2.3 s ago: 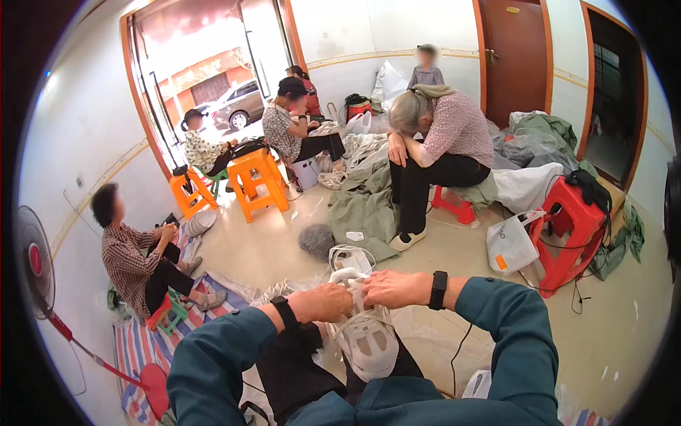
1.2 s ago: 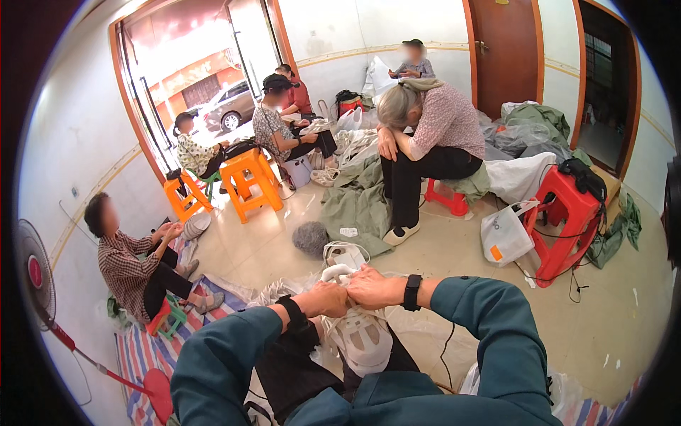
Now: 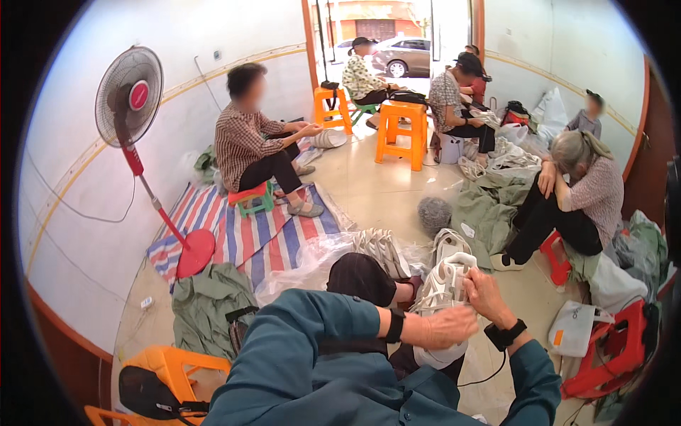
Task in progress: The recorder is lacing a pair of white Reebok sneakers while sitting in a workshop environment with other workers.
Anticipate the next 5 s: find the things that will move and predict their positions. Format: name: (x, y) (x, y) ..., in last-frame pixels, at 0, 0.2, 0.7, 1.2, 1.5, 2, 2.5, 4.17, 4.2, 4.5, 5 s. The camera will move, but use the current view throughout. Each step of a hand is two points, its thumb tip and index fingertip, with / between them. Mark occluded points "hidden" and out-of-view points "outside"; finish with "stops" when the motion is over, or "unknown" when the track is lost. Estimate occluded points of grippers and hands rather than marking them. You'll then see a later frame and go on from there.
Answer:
white flat shoelace: (444, 290) (441, 296) (446, 298) (457, 302) (455, 303) (451, 295) (452, 300) stops
left hand: (455, 334)/(463, 326) (456, 343)/(464, 338) (451, 356)/(462, 344) (459, 349)/(457, 347) (467, 394)/(462, 393) (469, 334)/(481, 324) outside (397, 272)/(396, 271) (394, 272)/(393, 271) (368, 263)/(369, 261) (340, 274)/(337, 266)
right hand: (466, 280)/(468, 279) (460, 282)/(462, 283) (294, 304)/(290, 285) (409, 359)/(399, 349) (476, 330)/(480, 317) (468, 320)/(472, 316) (471, 321)/(473, 316) (493, 296)/(481, 297) (492, 296)/(481, 297) (480, 296)/(470, 301) (475, 298)/(470, 305)

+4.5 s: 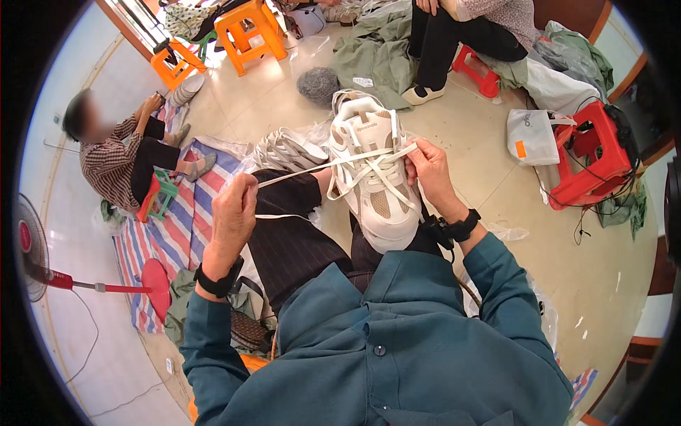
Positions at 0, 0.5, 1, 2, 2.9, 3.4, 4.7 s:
left hand: (253, 187)/(253, 184) (213, 234)/(204, 228) (199, 194)/(197, 192) (367, 168)/(364, 160) (367, 163)/(369, 155) (356, 159)/(361, 156) (354, 157)/(362, 145)
right hand: (407, 145)/(399, 155) (402, 150)/(401, 160) (401, 156)/(402, 164) (388, 145)/(391, 150) (391, 148)/(391, 151) (410, 147)/(410, 142) (496, 92)/(489, 82)

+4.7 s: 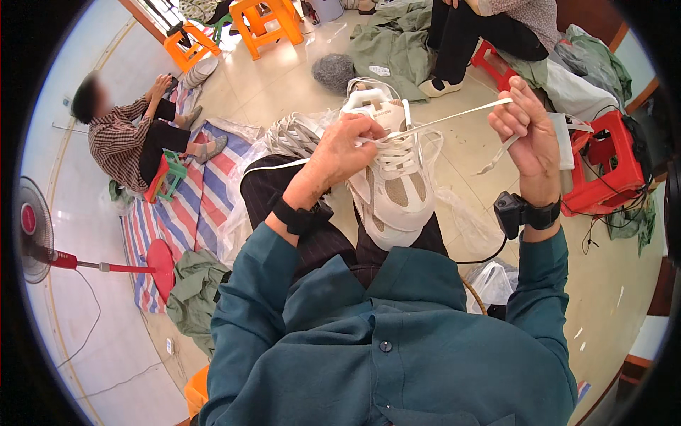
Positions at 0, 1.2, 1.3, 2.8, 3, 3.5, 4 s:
white and beige Reebok sneaker: (389, 170) (383, 172) (381, 172) (408, 172) (406, 169) (394, 172) (397, 164)
white flat shoelace: (397, 147) (388, 146) (386, 146) (417, 161) (416, 165) (400, 175) (402, 171)
left hand: (367, 146)/(377, 135) (358, 146)/(371, 136) (359, 146)/(370, 136) (357, 132)/(367, 141) (357, 135)/(368, 145) (352, 131)/(361, 133) (378, 169)/(375, 156)
right hand: (519, 90)/(512, 80) (533, 81)/(534, 85) (519, 86)/(519, 89) (428, 113)/(432, 121) (423, 109)/(430, 119) (412, 129)/(424, 127) (427, 145)/(432, 139)

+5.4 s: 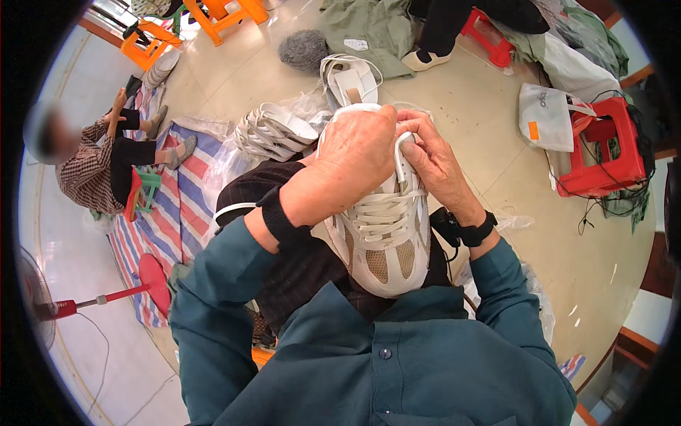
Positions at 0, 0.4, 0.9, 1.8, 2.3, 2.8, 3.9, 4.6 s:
white flat shoelace: (383, 208) (383, 208) (383, 208) (380, 201) (384, 200) (388, 198) (391, 195) (394, 194)
left hand: (389, 135)/(380, 130) (377, 138)/(364, 134) (378, 142)/(365, 136) (321, 204)/(320, 190) (304, 206)/(303, 200) (273, 226)/(281, 209) (352, 225)/(386, 197) (308, 200)/(328, 175)
right hand: (401, 147)/(396, 137) (401, 141)/(392, 134) (400, 140)/(393, 132) (417, 194)/(424, 185) (431, 155)/(428, 154) (444, 153)/(441, 145) (449, 158)/(443, 149) (445, 149)/(442, 141)

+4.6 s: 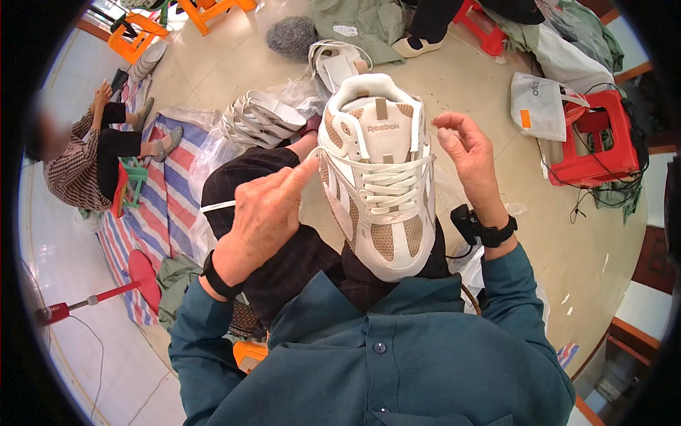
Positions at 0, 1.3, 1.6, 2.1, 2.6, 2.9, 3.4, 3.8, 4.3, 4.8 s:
white and beige Reebok sneaker: (379, 178) (383, 180) (377, 180) (378, 180) (377, 180) (377, 179) (376, 176) (376, 168) (391, 226) (391, 226)
white flat shoelace: (388, 177) (387, 181) (384, 177) (385, 176) (385, 176) (386, 174) (383, 165) (378, 150) (370, 141) (408, 256)
left hand: (297, 185)/(317, 157) (351, 183)/(348, 168) (318, 175)/(316, 154) (310, 167)/(307, 165) (278, 180)/(273, 184) (272, 184)/(268, 178) (192, 199)/(193, 188) (170, 225)/(168, 229) (119, 235)/(121, 227) (319, 305)/(357, 272)
right hand: (440, 132)/(436, 124) (411, 144)/(409, 117) (423, 164)/(427, 149) (428, 167)/(435, 164) (449, 148)/(457, 145) (459, 147)/(462, 134) (492, 158)/(492, 154) (502, 182)/(503, 180) (453, 178)/(442, 162) (405, 364)/(387, 350)

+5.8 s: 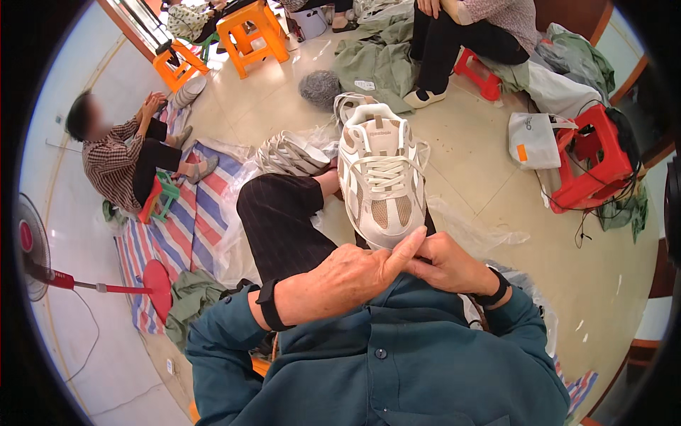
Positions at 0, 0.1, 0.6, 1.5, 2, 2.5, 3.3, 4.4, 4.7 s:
white and beige Reebok sneaker: (381, 177) (381, 177) (381, 177) (371, 185) (370, 188) (368, 187) (369, 188) (386, 188) (383, 181)
left hand: (377, 272)/(411, 225) (381, 275)/(414, 227) (349, 198)/(356, 179) (372, 140)/(369, 122) (380, 141)/(378, 123) (383, 139)/(379, 119) (381, 143)/(378, 129) (370, 167)/(372, 158) (249, 189)/(247, 180)
right hand: (400, 262)/(394, 255) (405, 264)/(399, 256) (614, 172)/(609, 174) (405, 149)/(399, 143) (415, 158)/(409, 152) (410, 153)/(411, 151) (409, 156)/(412, 153) (394, 153)/(392, 148) (395, 143)/(393, 144)

